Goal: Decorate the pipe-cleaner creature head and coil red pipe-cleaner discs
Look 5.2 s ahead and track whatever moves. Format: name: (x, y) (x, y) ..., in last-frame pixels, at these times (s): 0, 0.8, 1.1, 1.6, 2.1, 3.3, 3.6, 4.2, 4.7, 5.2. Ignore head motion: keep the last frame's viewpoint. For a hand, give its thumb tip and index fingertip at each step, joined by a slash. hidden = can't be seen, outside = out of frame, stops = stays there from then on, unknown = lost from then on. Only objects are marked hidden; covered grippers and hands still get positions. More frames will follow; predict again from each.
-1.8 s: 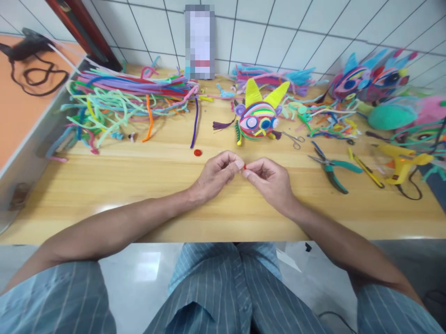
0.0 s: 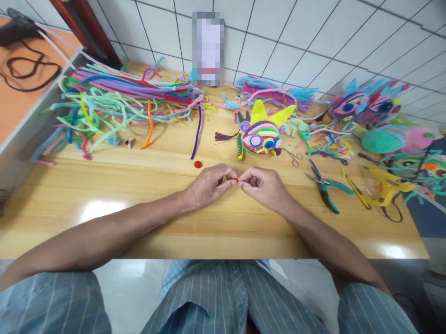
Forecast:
red pipe cleaner: (239, 181) (251, 201) (256, 195) (257, 196) (251, 200) (244, 211) (244, 215) (244, 215) (245, 214) (252, 210)
left hand: (234, 181)/(234, 184) (238, 174)/(231, 179) (238, 169)/(233, 175) (238, 184)/(233, 187) (241, 175)/(232, 178) (234, 167)/(231, 175) (210, 134)/(218, 131) (210, 122)/(213, 124) (230, 163)/(223, 170) (228, 188)/(227, 190)
right hand: (240, 184)/(240, 186) (233, 178)/(238, 182) (235, 178)/(240, 180) (235, 187)/(240, 189) (232, 179)/(237, 183) (230, 183)/(238, 188) (225, 190)/(232, 193) (225, 194)/(230, 198) (226, 190)/(231, 195) (228, 188)/(231, 196)

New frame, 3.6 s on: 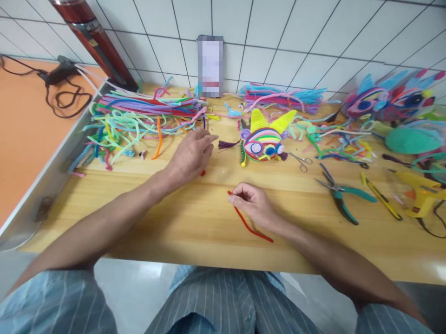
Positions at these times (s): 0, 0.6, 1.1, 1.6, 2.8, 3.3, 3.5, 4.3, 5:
red pipe cleaner: (245, 224) (246, 223) (247, 222) (254, 219) (257, 210) (238, 222) (255, 220) (260, 218) (246, 212)
left hand: (212, 144)/(220, 141) (214, 131)/(218, 132) (229, 171)/(224, 178) (229, 196)/(228, 197) (239, 194)/(233, 195) (234, 186)/(229, 194) (239, 192)/(234, 192) (239, 192)/(234, 192) (237, 185)/(230, 190)
right hand: (226, 198)/(234, 201) (227, 202)/(232, 205) (227, 198)/(233, 203) (230, 196)/(233, 203) (235, 193)/(244, 200) (228, 193)/(237, 200) (232, 193)/(242, 200) (232, 192)/(242, 199) (230, 188)/(236, 196)

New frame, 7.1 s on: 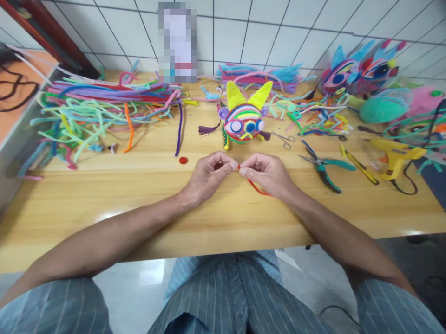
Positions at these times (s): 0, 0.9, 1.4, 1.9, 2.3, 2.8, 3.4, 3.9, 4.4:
red pipe cleaner: (252, 184) (252, 190) (252, 186) (254, 191) (241, 194) (256, 196) (246, 198) (250, 195) (253, 197)
left hand: (241, 165)/(232, 169) (242, 169)/(234, 173) (235, 154)/(233, 168) (243, 170)/(235, 174) (240, 164)/(233, 172) (245, 173)/(237, 175) (243, 168)/(234, 173) unknown
right hand: (236, 171)/(242, 171) (234, 175)/(242, 175) (235, 170)/(242, 174) (236, 175)/(242, 177) (231, 174)/(240, 178) (238, 177)/(244, 179) (234, 176)/(242, 180) (236, 175)/(245, 177) (238, 182)/(245, 184)

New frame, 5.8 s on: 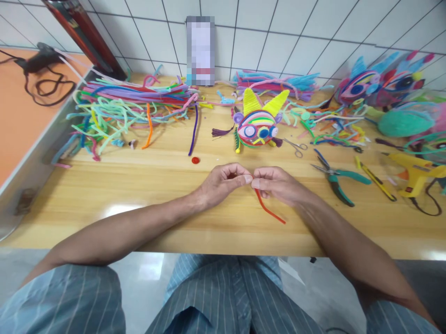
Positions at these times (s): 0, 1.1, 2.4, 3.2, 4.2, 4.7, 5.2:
red pipe cleaner: (262, 202) (254, 202) (256, 200) (251, 198) (257, 196) (257, 197) (261, 195)
left hand: (259, 179)/(247, 181) (258, 175)/(246, 181) (248, 162)/(245, 173) (248, 164)/(242, 176) (249, 164)/(243, 174) (255, 174)/(244, 178) (248, 165)/(243, 174)

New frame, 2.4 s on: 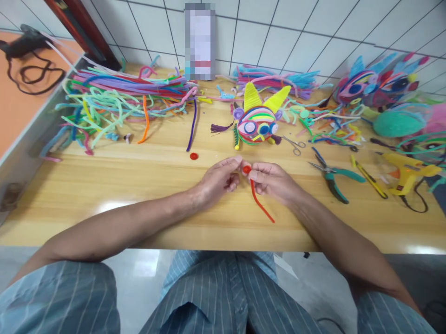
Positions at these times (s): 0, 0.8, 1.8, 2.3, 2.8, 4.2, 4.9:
red pipe cleaner: (255, 197) (250, 194) (256, 193) (257, 194) (260, 192) (266, 193) (251, 156)
left hand: (249, 158)/(245, 170) (248, 160)/(241, 173) (249, 160)/(243, 171) (255, 170)/(244, 175) (248, 162)/(242, 171) (251, 175)/(247, 176) (225, 151)/(225, 153)
right hand: (246, 173)/(251, 180) (243, 176)/(251, 183) (247, 176)/(253, 182) (245, 178)/(251, 184) (247, 176)/(254, 181) (251, 180)/(257, 185) (248, 164)/(253, 161)

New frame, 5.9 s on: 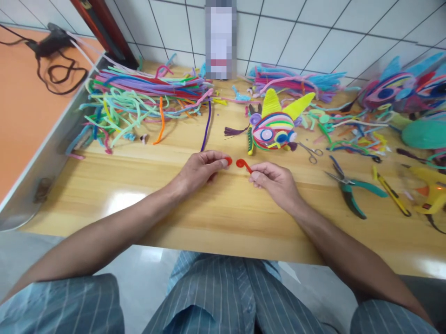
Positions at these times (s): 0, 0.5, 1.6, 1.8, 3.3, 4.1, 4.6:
red pipe cleaner: (247, 167) (248, 168) (244, 173) (244, 172) (244, 172) (239, 181) (245, 176)
red coiled pipe-cleaner disc: (228, 161) (239, 164) (236, 170) (236, 170) (230, 167) (238, 169) hidden
left hand: (232, 161)/(229, 162) (244, 174)/(244, 162) (243, 177)/(243, 168) (243, 178)/(243, 166) (237, 174)/(235, 165) (238, 179)/(231, 181) (252, 171)/(239, 176)
right hand: (248, 173)/(247, 172) (249, 174)/(248, 173) (248, 178)/(242, 180) (248, 178)/(242, 178) (250, 178)/(244, 181) (246, 184)/(239, 185) (248, 182)/(244, 187)

